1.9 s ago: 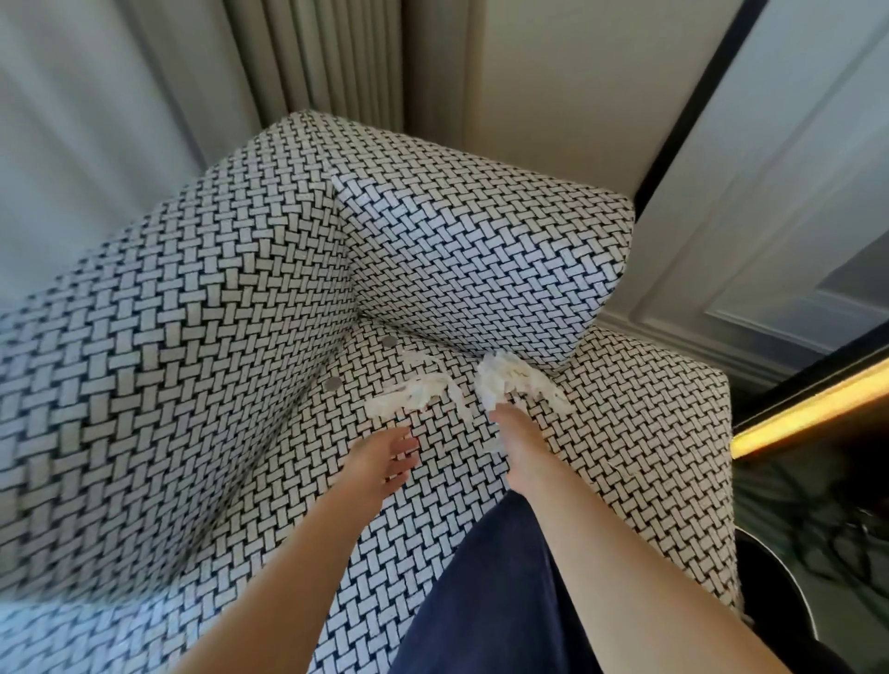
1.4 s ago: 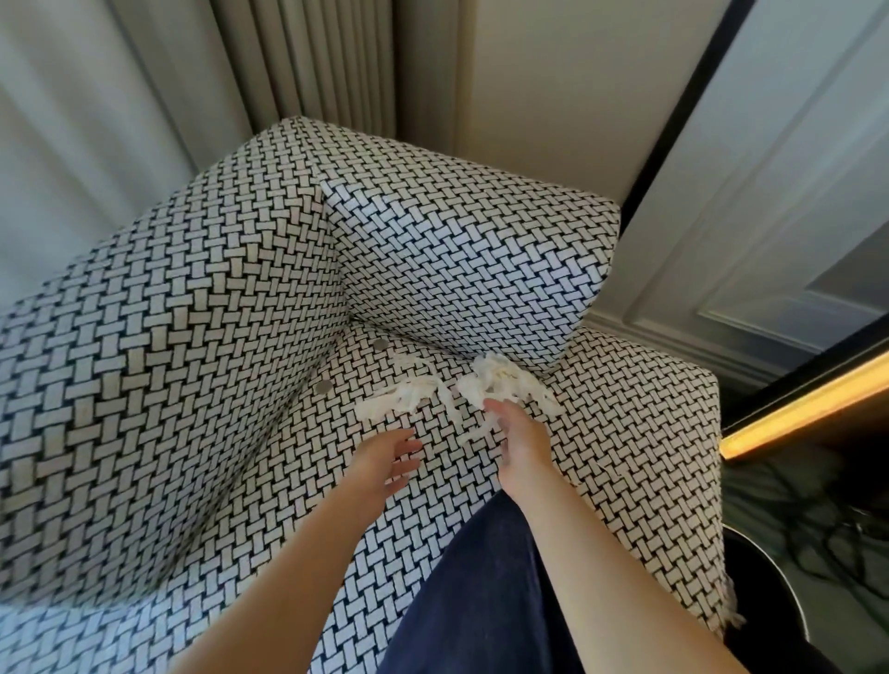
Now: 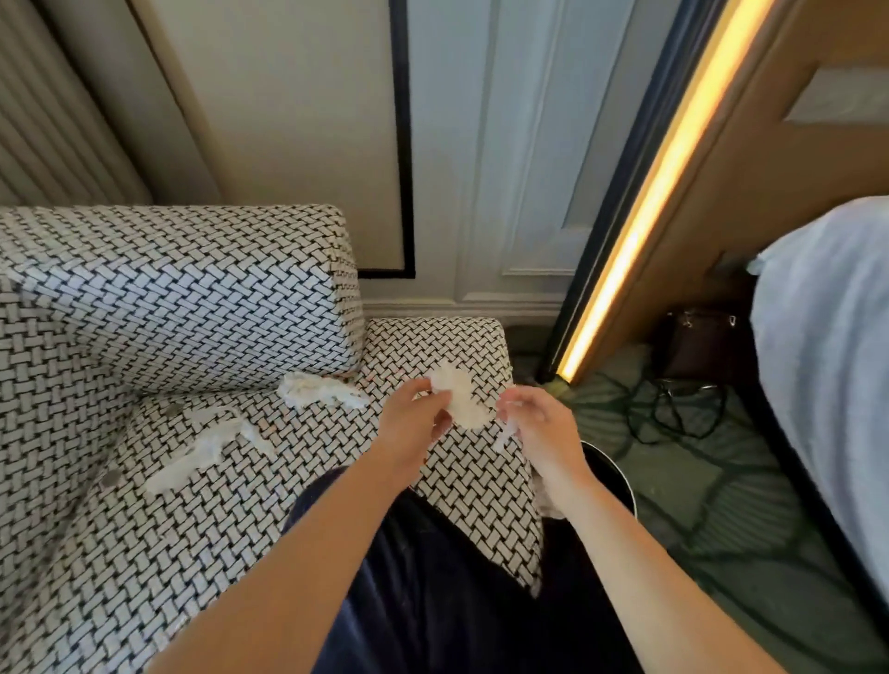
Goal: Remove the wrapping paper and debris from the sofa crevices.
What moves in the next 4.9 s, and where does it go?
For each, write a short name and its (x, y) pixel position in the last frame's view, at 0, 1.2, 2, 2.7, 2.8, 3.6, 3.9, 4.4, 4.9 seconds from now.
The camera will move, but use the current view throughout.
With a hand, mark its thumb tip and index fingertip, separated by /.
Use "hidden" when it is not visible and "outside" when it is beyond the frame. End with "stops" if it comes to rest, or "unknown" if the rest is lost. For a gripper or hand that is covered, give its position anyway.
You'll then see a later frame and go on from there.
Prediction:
long white paper piece: (192, 457) (192, 457) (192, 457) (192, 457) (192, 457) (192, 457) (192, 457) (218, 453) (209, 454)
thin white paper strip: (258, 439) (258, 439) (258, 439) (258, 439) (258, 439) (258, 426) (241, 412) (263, 440) (294, 432)
left hand: (449, 399)/(445, 386) (558, 439)/(556, 439) (519, 418)/(522, 417) (233, 445)/(243, 445) (209, 472)/(219, 471) (177, 500)/(188, 487) (232, 471)/(232, 443) (243, 466)/(231, 457) (219, 472)/(213, 468)
right hand: (504, 397)/(493, 393) (672, 440)/(636, 435) (636, 405)/(611, 402) (297, 408)/(287, 412) (263, 419)/(263, 421) (245, 432)/(245, 425) (259, 407)/(242, 411) (281, 401)/(275, 400) (294, 401)/(304, 389)

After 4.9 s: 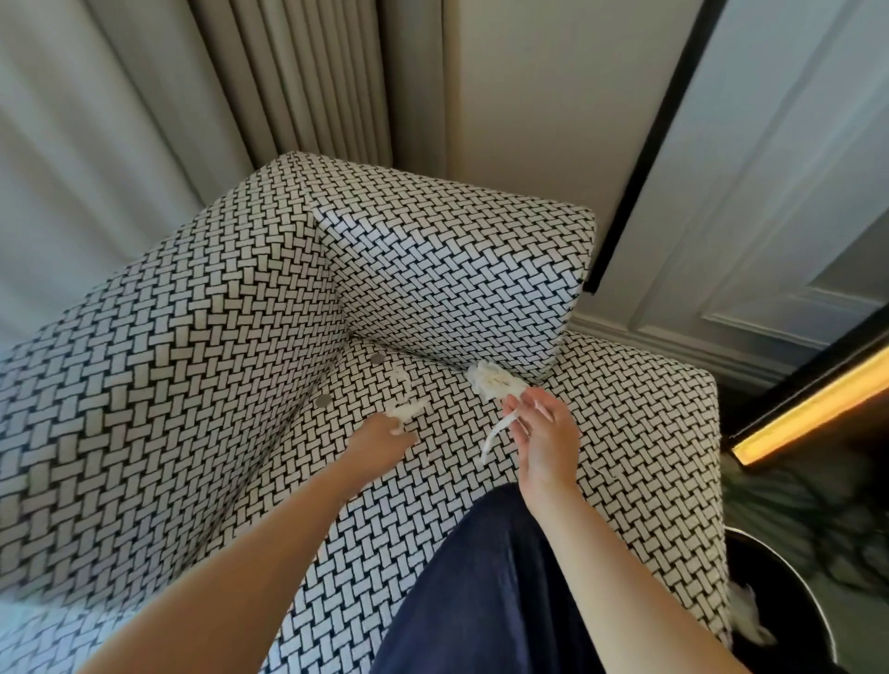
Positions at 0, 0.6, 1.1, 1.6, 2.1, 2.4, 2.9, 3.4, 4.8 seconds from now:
long white paper piece: (404, 413) (669, 421) (866, 564) outside hidden hidden hidden hidden hidden
thin white paper strip: (497, 428) (745, 507) outside outside outside hidden hidden hidden hidden
left hand: (413, 434)/(403, 427) (685, 446)/(667, 423) (888, 570)/(873, 564) outside outside (885, 593)/(882, 582) (786, 524)/(783, 520) (606, 404)/(606, 403) (511, 407)/(503, 404)
right hand: (510, 400)/(521, 390) (800, 464)/(788, 449) outside outside outside outside (838, 565)/(801, 553) (619, 513)/(612, 482) (606, 429)/(603, 421)

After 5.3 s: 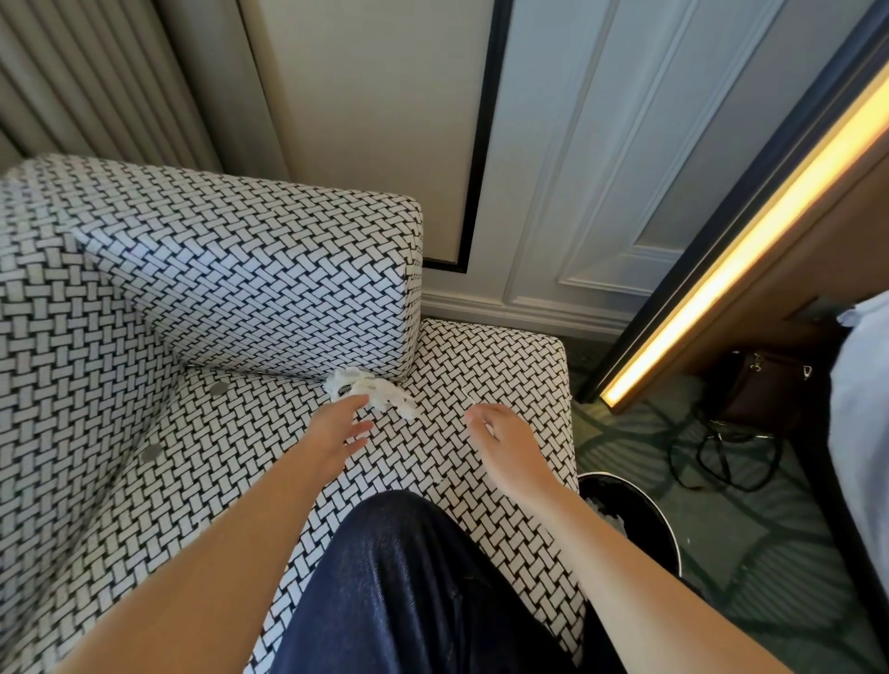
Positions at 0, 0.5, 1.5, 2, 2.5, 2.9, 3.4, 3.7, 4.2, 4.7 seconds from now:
crumpled white paper wad: (371, 391) (436, 411) (705, 547) hidden hidden hidden hidden hidden hidden hidden
tiny white paper sliver: (489, 427) (548, 447) (787, 533) (735, 518) (674, 514) hidden hidden hidden hidden hidden
shredded white paper bunch: hidden hidden (484, 458) (484, 458) (484, 458) (484, 458) (484, 458) (479, 457) (470, 450) (476, 436)
left hand: (367, 400)/(366, 399) (458, 414)/(455, 414) (723, 523)/(725, 513) (656, 498)/(658, 489) (602, 473)/(602, 464) (569, 461)/(571, 453) (412, 411)/(426, 402) (366, 417)/(380, 409) (344, 428)/(358, 419) (364, 407)/(355, 391)
right hand: (467, 410)/(464, 405) (526, 427)/(511, 426) (809, 560)/(778, 566) (745, 534)/(721, 547) (672, 529)/(679, 500) (634, 505)/(621, 465) (505, 502)/(495, 437) (501, 472)/(500, 450) (443, 493)/(478, 425) (476, 446)/(477, 436)

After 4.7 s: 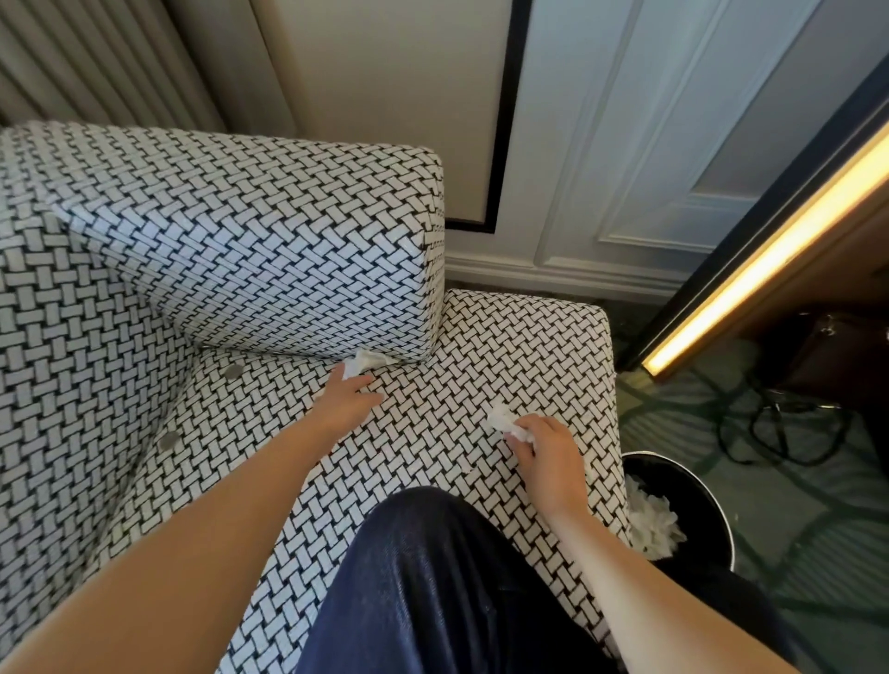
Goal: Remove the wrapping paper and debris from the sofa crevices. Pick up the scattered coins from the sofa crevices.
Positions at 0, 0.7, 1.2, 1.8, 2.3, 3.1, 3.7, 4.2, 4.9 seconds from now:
shredded white paper bunch: (508, 422) (587, 434) (838, 511) (806, 532) hidden hidden hidden hidden hidden
small white paper scrap: (364, 363) (513, 407) (718, 476) hidden hidden hidden hidden hidden hidden
left hand: (384, 392)/(374, 372) (500, 413)/(491, 411) (693, 487)/(697, 512) (729, 502)/(718, 503) (627, 449)/(607, 438) (147, 544)/(166, 524) (77, 665)/(18, 651) (101, 616)/(36, 610) (240, 505)/(159, 453)
right hand: (508, 433)/(509, 421) (587, 435)/(594, 422) (836, 508)/(843, 509) (821, 535)/(810, 531) (746, 486)/(726, 474) (219, 471)/(210, 470) (148, 550)/(135, 552) (184, 536)/(174, 536) (211, 449)/(160, 418)

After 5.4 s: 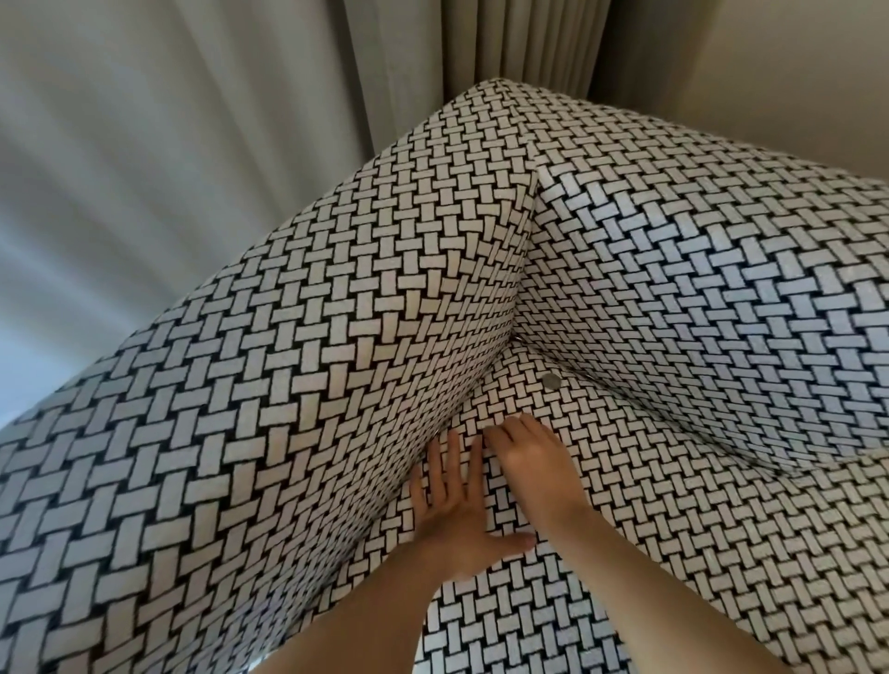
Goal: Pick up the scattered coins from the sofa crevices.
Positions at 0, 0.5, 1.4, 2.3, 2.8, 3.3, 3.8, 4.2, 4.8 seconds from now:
silver coin: (530, 434) (591, 444) hidden hidden hidden hidden hidden hidden (781, 570)
silver coin: (551, 381) (551, 381) (575, 453) hidden hidden hidden hidden hidden (761, 553)
silver coin: hidden hidden hidden hidden hidden hidden hidden (519, 479) (752, 526)
left hand: (536, 538)/(471, 437) (536, 540)/(472, 437) (535, 539)/(472, 436) (478, 511)/(433, 453) (481, 439)/(426, 417) (478, 453)/(434, 418) (446, 464)/(448, 458) (515, 462)/(519, 459) (757, 490)/(768, 493)
right hand: (509, 472)/(494, 447) (588, 411)/(572, 401) (594, 444)/(570, 450) (658, 513)/(669, 555) (661, 516)/(676, 550) (666, 510)/(674, 537) (688, 529)/(695, 552) (691, 528)/(679, 534) (781, 505)/(743, 483)

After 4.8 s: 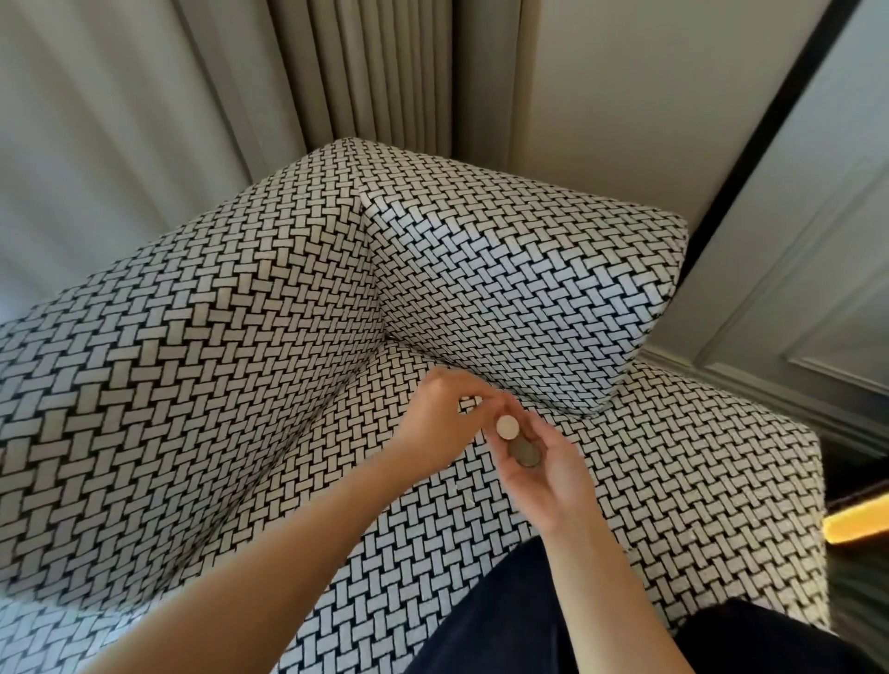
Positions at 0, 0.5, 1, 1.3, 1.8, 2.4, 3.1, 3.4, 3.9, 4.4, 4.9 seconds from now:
silver coin: (528, 456) (563, 456) (554, 459) (550, 463) (552, 467) (552, 467) (557, 442) (553, 440) (566, 462) stops
silver coin: (522, 450) (557, 452) (548, 453) (543, 458) (547, 463) (547, 463) (552, 434) (547, 431) (563, 457) stops
silver coin: (507, 427) (548, 429) (539, 433) (536, 438) (539, 444) (540, 444) (539, 407) (534, 404) (556, 436) stops
silver coin: hidden hidden hidden hidden hidden hidden (543, 429) (532, 433) (548, 451) stops
left hand: (499, 396)/(510, 399) (464, 410)/(449, 366) (470, 393)/(450, 350) (477, 389)/(455, 354) (475, 386)/(455, 356) (421, 390)/(437, 380) (546, 411)/(550, 411) (539, 412)/(539, 403) (513, 407)/(504, 379) (521, 406)/(512, 382) (532, 427)/(540, 391)
right hand: (524, 409)/(499, 397) (571, 415)/(542, 400) (560, 418)/(531, 403) (551, 423)/(525, 408) (554, 427)/(531, 411) (553, 429)/(530, 413) (589, 402)/(532, 384) (592, 394)/(526, 380) (573, 429)/(554, 404) (565, 424)/(548, 401) (566, 426)/(549, 403)

